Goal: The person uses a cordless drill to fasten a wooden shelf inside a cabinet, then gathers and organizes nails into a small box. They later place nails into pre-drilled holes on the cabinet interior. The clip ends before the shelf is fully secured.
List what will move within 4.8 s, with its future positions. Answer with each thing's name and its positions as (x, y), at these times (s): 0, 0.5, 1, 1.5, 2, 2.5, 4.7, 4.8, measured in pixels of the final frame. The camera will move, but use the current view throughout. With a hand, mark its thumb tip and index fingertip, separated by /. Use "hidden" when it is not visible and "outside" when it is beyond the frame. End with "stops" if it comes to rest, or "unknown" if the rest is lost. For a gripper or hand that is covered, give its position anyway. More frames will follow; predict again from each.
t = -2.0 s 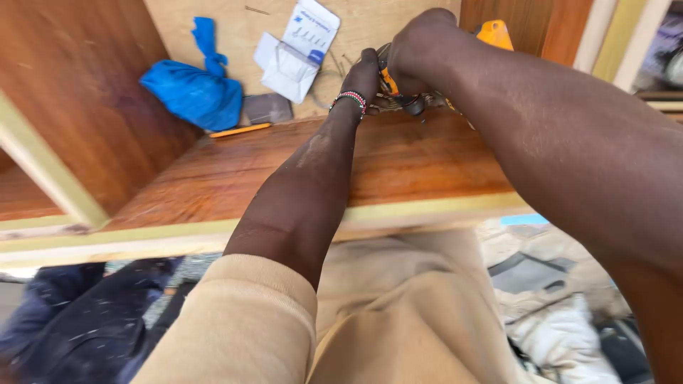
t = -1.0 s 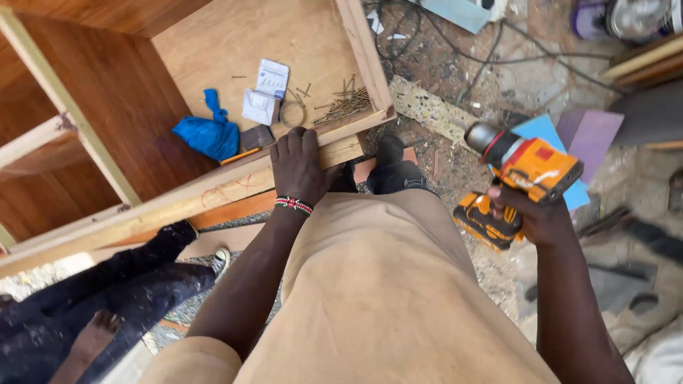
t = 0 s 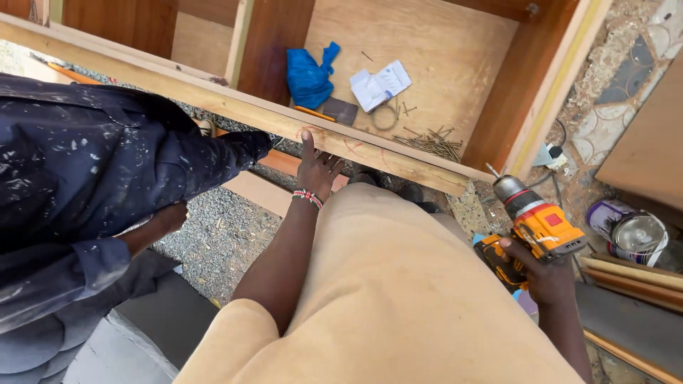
orange cordless drill: (534, 229) (475, 201) (420, 162) (415, 163) (474, 131) outside hidden outside
left hand: (308, 130)/(320, 146) (328, 112)/(310, 146) (350, 138)/(344, 155) (361, 157)/(358, 168) (339, 114)/(334, 130) (359, 89)/(353, 99) (417, 117)/(412, 120) (418, 113)/(415, 119)
right hand: (503, 252)/(505, 252) (457, 227)/(481, 203) (422, 211)/(429, 193) (424, 215)/(432, 195) (466, 181)/(477, 191) (508, 91)/(506, 65) unknown

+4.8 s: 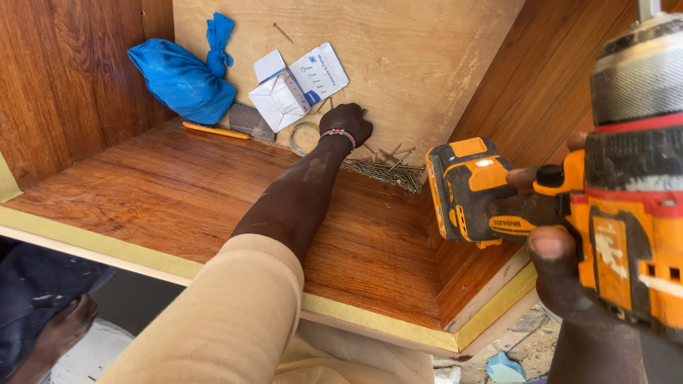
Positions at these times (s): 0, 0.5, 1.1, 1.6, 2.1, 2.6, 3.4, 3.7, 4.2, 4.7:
orange cordless drill: (592, 203) (447, 145) (403, 80) (393, 66) stops
roll of masking tape: (305, 138) (305, 138) (305, 138) (316, 133) (248, 82) outside stops
orange utility knife: (217, 130) (217, 130) (217, 130) (217, 130) (217, 130) (217, 130) (208, 109) (52, 52) outside outside
small cardboard screw box: (291, 92) (291, 92) (291, 92) (291, 92) (291, 92) (291, 92) (291, 92) (291, 92) (291, 92) (275, 71)
small bunch of brass screws: (364, 112) (298, 93) (146, 30) (16, 170) (80, 164) (106, 161) (106, 171) (111, 175) (104, 178) (103, 154)
left hand: (360, 125)/(358, 128) (302, 103)/(307, 112) (147, 52)/(155, 72) (29, 157)/(13, 194) (79, 178)/(80, 184) (104, 175)/(107, 184) (103, 187)/(105, 188) (102, 183)/(107, 194) (104, 163)/(106, 188) (118, 135)/(119, 169)
right hand: (529, 231)/(526, 187) (506, 231)/(488, 81) (398, 51)/(398, 54) (303, 134)/(311, 133) (93, 105)/(103, 120) outside (146, 122)/(172, 123) outside (266, 80)/(280, 79) (248, 65)/(305, 81)

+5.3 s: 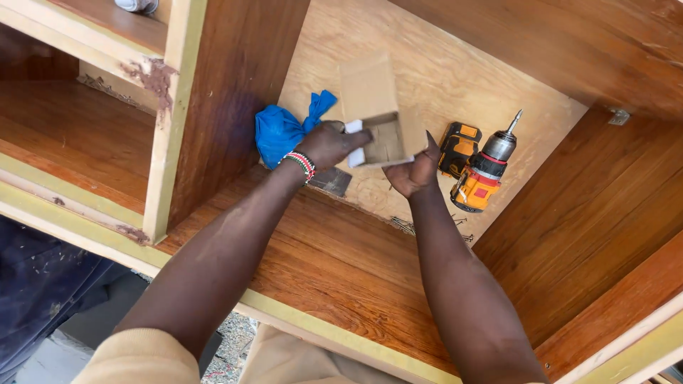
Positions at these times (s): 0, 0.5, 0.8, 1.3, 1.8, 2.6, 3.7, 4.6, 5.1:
small cardboard screw box: (379, 137) (339, 77) (382, 78) (380, 111) (392, 150) stops
small bunch of brass screws: hidden hidden hidden (338, 122) hidden hidden hidden (336, 143) (334, 133)
pile of brass screws: (454, 226) (454, 226) (454, 226) (454, 226) (454, 226) (419, 230) (427, 222) (432, 217) (429, 213)
left hand: (374, 139)/(353, 151) (325, 81)/(318, 93) (357, 94)/(353, 106) (362, 129)/(346, 139) (369, 177)/(357, 183) (359, 154)/(357, 165) (355, 168)/(364, 181) (362, 151)/(344, 146) (355, 140)/(335, 138)
right hand: (409, 133)/(393, 117) (354, 127)/(364, 117) (378, 140)/(379, 139) (349, 165)/(355, 167) (391, 180)/(400, 187) (419, 216)/(422, 213) (427, 237)/(458, 207) (436, 227)/(451, 215) (420, 217)/(440, 213)

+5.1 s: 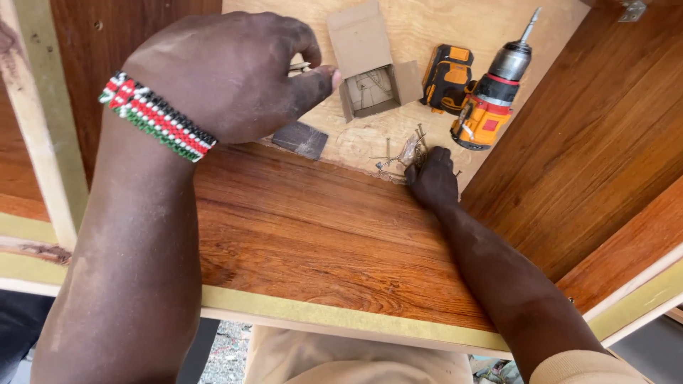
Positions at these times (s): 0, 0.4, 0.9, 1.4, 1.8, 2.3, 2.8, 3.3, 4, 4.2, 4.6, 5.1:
small bunch of brass screws: (299, 67) (292, 58) (292, 38) (290, 37) (292, 43) (288, 45) (292, 44) hidden hidden hidden hidden hidden
pile of brass screws: (414, 158) (416, 157) (408, 137) (371, 90) (417, 173) (405, 165) (386, 150) (353, 137) (348, 126) (349, 149) (336, 86) (306, 90)
left hand: (331, 73)/(301, 77) (322, 61)/(287, 60) (311, 38)/(278, 42) (305, 38)/(271, 36) (308, 46)/(273, 51) (308, 52)/(274, 47) (311, 49)/(276, 44) (318, 45)/(275, 39) (316, 31)/(269, 21) (317, 29)/(279, 11) (306, 25)/(278, 16) (305, 22)/(274, 14)
right hand: (407, 164)/(428, 156) (419, 163)/(428, 155) (396, 135)/(412, 129) (375, 103)/(379, 82) (428, 189)/(457, 161) (404, 172)/(437, 168) (381, 154)/(422, 145) (324, 153)/(378, 130) (360, 138)/(374, 119) (364, 154)/(375, 156) (364, 102)/(374, 105) (386, 114)/(384, 105)

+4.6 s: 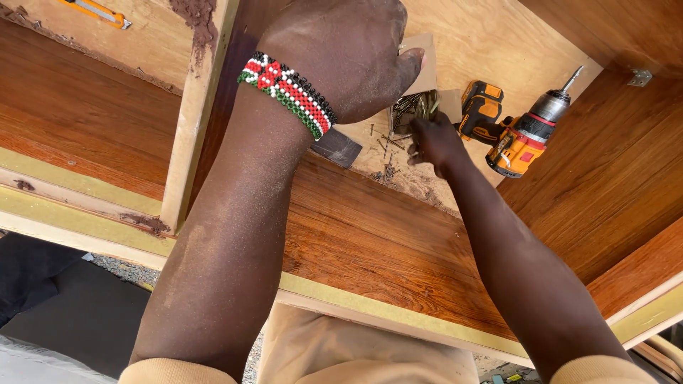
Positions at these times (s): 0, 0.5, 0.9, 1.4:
pile of brass screws: (423, 109) (406, 110) stops
right hand: (412, 123)/(418, 126) (427, 136)/(426, 127) (360, 137)/(370, 141) (390, 158)/(397, 157)

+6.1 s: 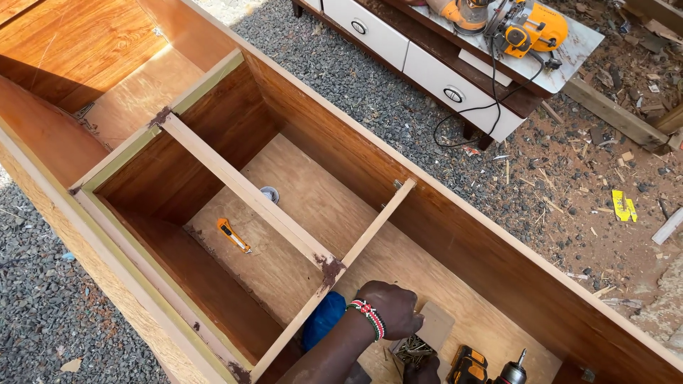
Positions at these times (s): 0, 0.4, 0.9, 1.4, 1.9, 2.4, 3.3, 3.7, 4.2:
left hand: (421, 317)/(402, 311) (421, 316)/(401, 312) (418, 318)/(400, 310) (413, 322)/(401, 317) (414, 321)/(402, 317) (423, 323)/(404, 313) (411, 294)/(395, 287) stops
right hand: (410, 360)/(426, 358) (421, 361)/(407, 364) (413, 364)/(418, 342) outside (393, 373)/(395, 377) (389, 347)/(401, 349) (395, 364)/(403, 362) (401, 366)/(405, 375) (419, 337)/(421, 352)

